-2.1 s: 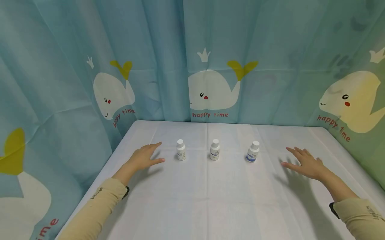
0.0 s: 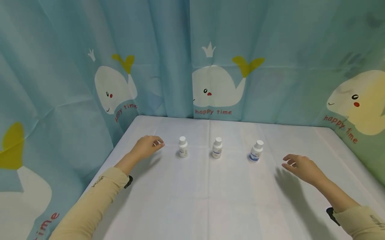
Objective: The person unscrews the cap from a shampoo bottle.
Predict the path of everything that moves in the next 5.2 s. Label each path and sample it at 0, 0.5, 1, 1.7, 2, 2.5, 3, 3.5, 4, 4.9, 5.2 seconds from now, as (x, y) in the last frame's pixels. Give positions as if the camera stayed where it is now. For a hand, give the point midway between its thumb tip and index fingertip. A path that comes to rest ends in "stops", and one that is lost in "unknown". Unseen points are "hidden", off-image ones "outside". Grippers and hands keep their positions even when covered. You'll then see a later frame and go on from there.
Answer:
left hand: (163, 145) (163, 142) (167, 140) (172, 138) (173, 137) (173, 135) (175, 133) (180, 136) (182, 138) (186, 141) (186, 140)
right hand: (283, 165) (274, 166) (258, 169) (227, 170) (216, 169) (203, 165) (197, 156) (194, 149) (188, 147) (184, 149) (184, 149)

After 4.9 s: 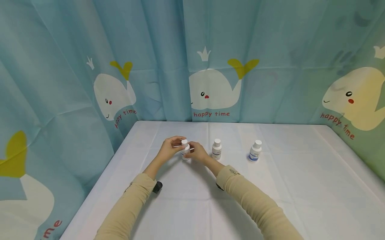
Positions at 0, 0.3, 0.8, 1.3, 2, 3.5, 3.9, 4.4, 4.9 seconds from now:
small white plastic bottle: (186, 152) (186, 152) (186, 151) (187, 151) (193, 151) (219, 160) (219, 165) (220, 161) (221, 159)
white screw cap: (185, 142) (185, 142) (184, 141) (186, 140) (192, 139) (215, 145) (214, 150) (214, 147) (213, 146)
left hand: (185, 143) (185, 143) (184, 141) (186, 141) (192, 141) (216, 147) (217, 149) (215, 146) (214, 146)
right hand: (184, 151) (184, 151) (184, 150) (184, 150) (192, 151) (217, 160) (217, 163) (217, 158) (217, 156)

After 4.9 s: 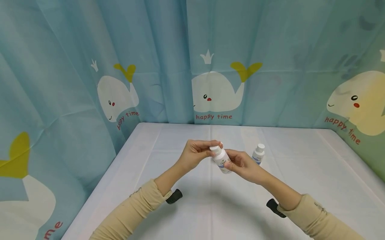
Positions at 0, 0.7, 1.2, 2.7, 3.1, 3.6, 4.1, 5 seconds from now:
left hand: (216, 149) (220, 150) (219, 156) (217, 149) (217, 153) (217, 152) (216, 150) (213, 144)

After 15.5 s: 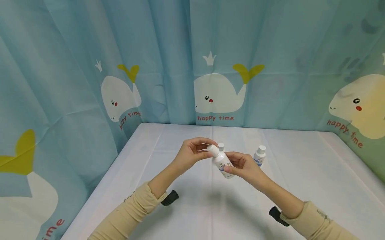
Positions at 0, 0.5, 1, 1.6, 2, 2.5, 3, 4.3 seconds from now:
small white plastic bottle: (224, 165) (224, 165) (224, 164) (224, 163) (223, 162) (222, 160) (220, 160) (205, 159)
white screw cap: (212, 150) (213, 149) (212, 148) (207, 146) (203, 145) (199, 145) (195, 146) (180, 161)
left hand: (214, 150) (214, 148) (214, 147) (210, 146) (205, 145) (202, 146) (198, 148) (182, 162)
right hand: (221, 162) (222, 162) (222, 162) (222, 160) (222, 160) (220, 158) (217, 159) (203, 159)

